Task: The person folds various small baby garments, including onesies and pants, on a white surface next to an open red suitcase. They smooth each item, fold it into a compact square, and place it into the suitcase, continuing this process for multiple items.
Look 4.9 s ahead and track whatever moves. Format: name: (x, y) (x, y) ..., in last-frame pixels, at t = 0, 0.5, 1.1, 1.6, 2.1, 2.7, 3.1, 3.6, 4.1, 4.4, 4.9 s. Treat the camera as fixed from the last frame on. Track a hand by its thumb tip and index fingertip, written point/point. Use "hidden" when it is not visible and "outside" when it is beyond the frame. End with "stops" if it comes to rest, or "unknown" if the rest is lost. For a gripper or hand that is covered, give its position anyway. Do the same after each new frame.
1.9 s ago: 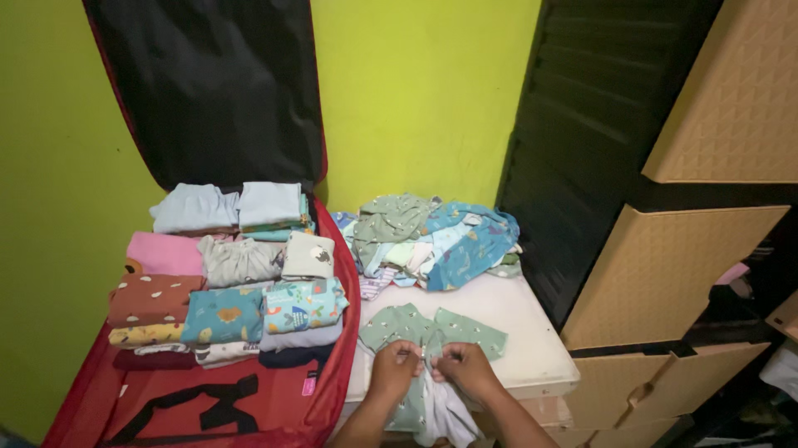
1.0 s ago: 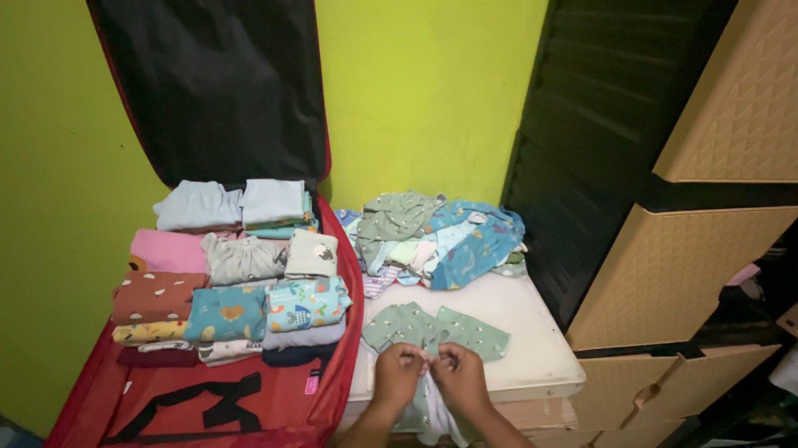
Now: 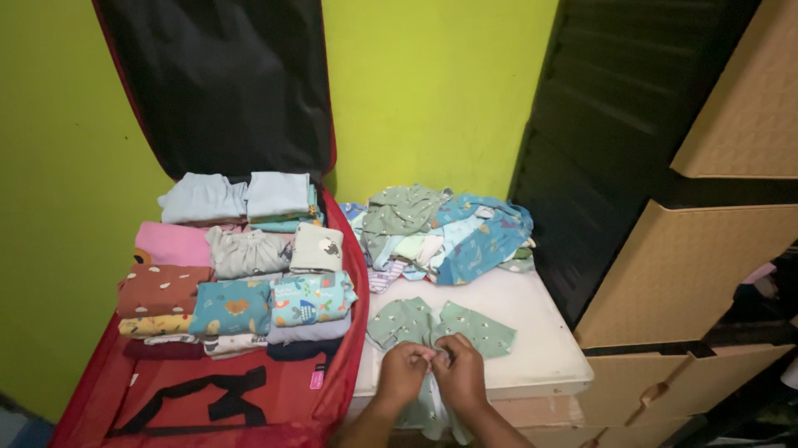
left hand: (426, 356)/(431, 355) (429, 364)/(435, 345) (434, 369)/(423, 330) (409, 360)/(411, 360) (418, 363)/(412, 363) (431, 370)/(427, 369) (423, 365)/(425, 366) (418, 368)/(425, 368) (422, 369)/(427, 370) (426, 374)/(430, 369) (433, 391)/(427, 376)
right hand: (437, 355)/(438, 347) (441, 358)/(438, 355) (445, 360)/(442, 339) (468, 359)/(463, 351) (470, 370)/(475, 372) (436, 370)/(444, 369) (433, 369)/(438, 364) (433, 371)/(434, 358) (433, 373)/(432, 358) (439, 368)/(436, 362) (467, 383)/(466, 373)

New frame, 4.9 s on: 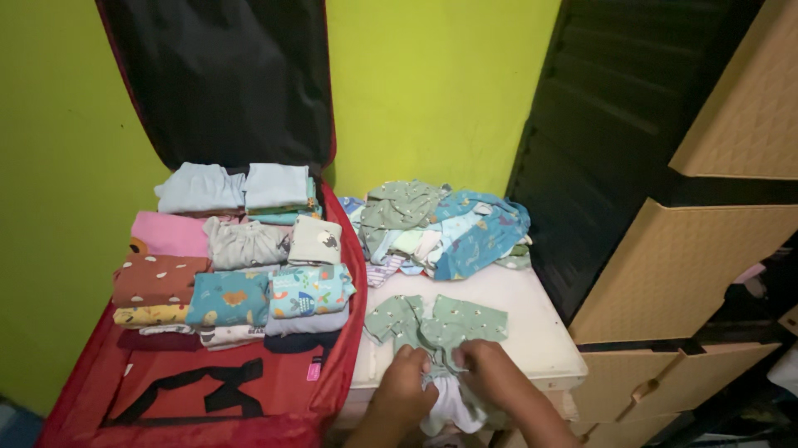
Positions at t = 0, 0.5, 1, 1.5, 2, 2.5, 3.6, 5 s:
sage green patterned baby shirt: (438, 355) (435, 355) (433, 353) (432, 352) (431, 350) (431, 350) (434, 349) (470, 342)
left hand: (430, 383)/(425, 368) (419, 375)/(415, 360) (427, 374)/(424, 361) (428, 368)/(426, 362) (429, 367)/(428, 360) (426, 370)/(425, 345) (402, 306)/(392, 286) (413, 275)/(413, 270)
right hand: (465, 376)/(464, 365) (452, 376)/(453, 373) (435, 370)/(440, 367) (429, 372)/(433, 369) (431, 369)/(439, 364) (435, 377)/(436, 370) (474, 312)/(474, 309) (562, 279)/(558, 278)

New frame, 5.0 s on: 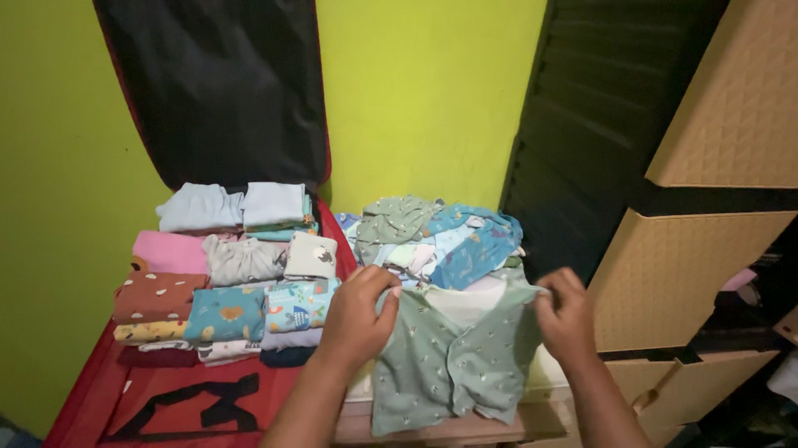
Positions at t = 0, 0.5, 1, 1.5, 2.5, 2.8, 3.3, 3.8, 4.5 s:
sage green patterned baby shirt: (454, 355) (475, 343) (492, 326) (436, 339) (439, 338) (446, 340) (439, 339) stops
left hand: (395, 291)/(396, 286) (399, 279)/(401, 273) (453, 349)/(464, 344) (377, 384)/(373, 370) (427, 357)/(416, 325) (432, 361)/(425, 327) (432, 362)/(428, 327) stops
right hand: (543, 291)/(539, 291) (576, 276)/(573, 271) (508, 206)/(501, 196) (382, 316)/(372, 287) (492, 339)/(497, 341) (533, 351)/(538, 345) (483, 336)/(476, 320) (483, 320)/(484, 314) (440, 344)/(448, 312)

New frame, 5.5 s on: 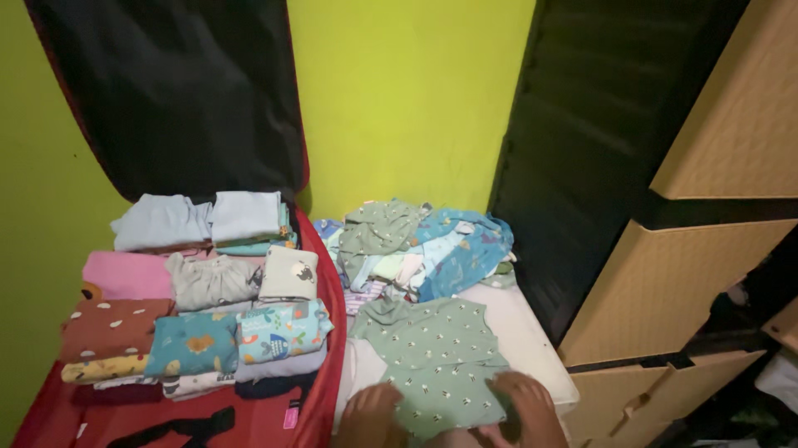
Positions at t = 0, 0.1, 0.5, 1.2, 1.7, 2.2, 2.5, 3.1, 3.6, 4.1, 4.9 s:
left hand: (401, 423)/(398, 394) (381, 435)/(383, 419) (377, 444)/(380, 420) (375, 391)/(369, 393) (352, 365)/(346, 361) (352, 371)/(347, 360) (362, 363)/(362, 344) (408, 394)/(395, 358) (407, 388)/(385, 349) (366, 325)/(359, 304) (365, 335)/(363, 324)
right hand: (486, 424)/(496, 382) (495, 430)/(501, 392) (511, 423)/(516, 390) (522, 373)/(527, 368) (501, 355)/(512, 355) (501, 355)/(512, 357) (503, 350)/(519, 328) (431, 414)/(442, 360) (476, 383)/(503, 347) (472, 316)/(466, 308) (477, 330)/(478, 328)

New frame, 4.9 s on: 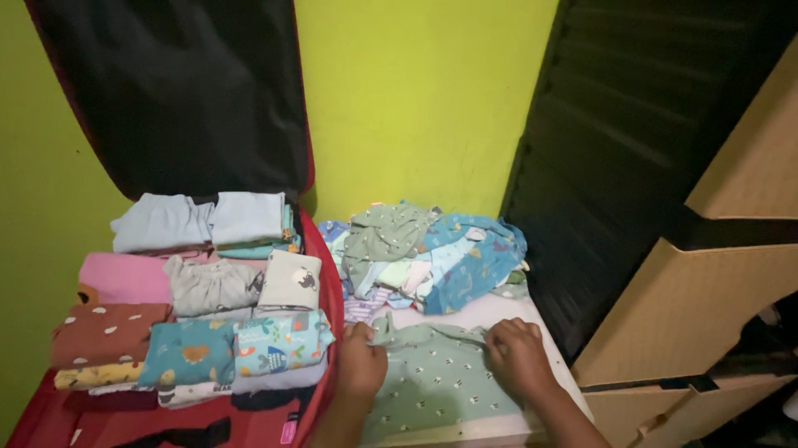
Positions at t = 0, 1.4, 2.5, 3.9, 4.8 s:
sage green patterned baby shirt: (436, 375) (444, 386) (441, 392) (443, 388) (444, 386)
left hand: (372, 348)/(370, 336) (409, 405)/(402, 366) (414, 420)/(404, 394) (402, 430)/(394, 409) (375, 405)/(401, 391)
right hand: (490, 349)/(491, 347) (512, 341)/(518, 340) (487, 377)/(485, 360) (422, 417)/(420, 409) (422, 391)/(422, 386)

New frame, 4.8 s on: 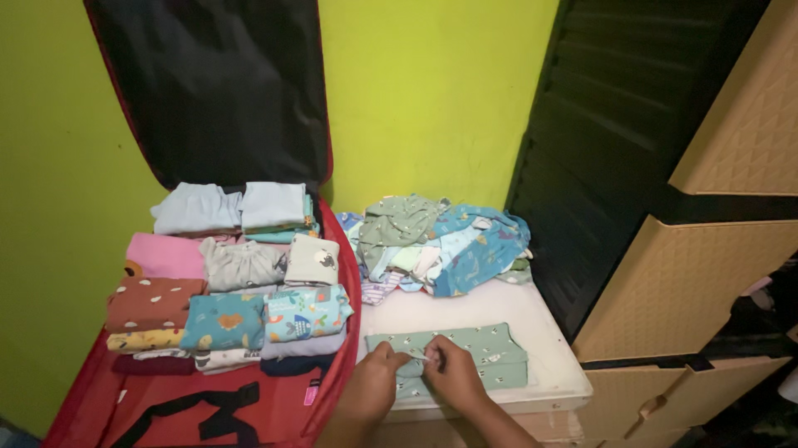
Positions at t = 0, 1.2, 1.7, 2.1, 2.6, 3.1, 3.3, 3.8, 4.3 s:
sage green patterned baby shirt: (449, 357) (451, 360) (450, 358) (450, 360) (456, 369) (450, 365) (446, 364) (431, 363) (424, 350)
left hand: (385, 373)/(409, 361) (385, 376)/(388, 377) (381, 379)/(387, 380) (387, 381)/(395, 380) (398, 347)/(390, 342) (484, 427)/(492, 400) (465, 441)/(479, 413) (417, 425)/(436, 413) (410, 364)/(412, 362)
right hand: (428, 362)/(428, 357) (423, 362)/(432, 361) (435, 385)/(444, 377) (506, 343)/(501, 333) (519, 419)/(508, 397) (517, 441)/(509, 401) (509, 442)/(501, 417) (475, 443)/(466, 408) (456, 363)/(455, 366)

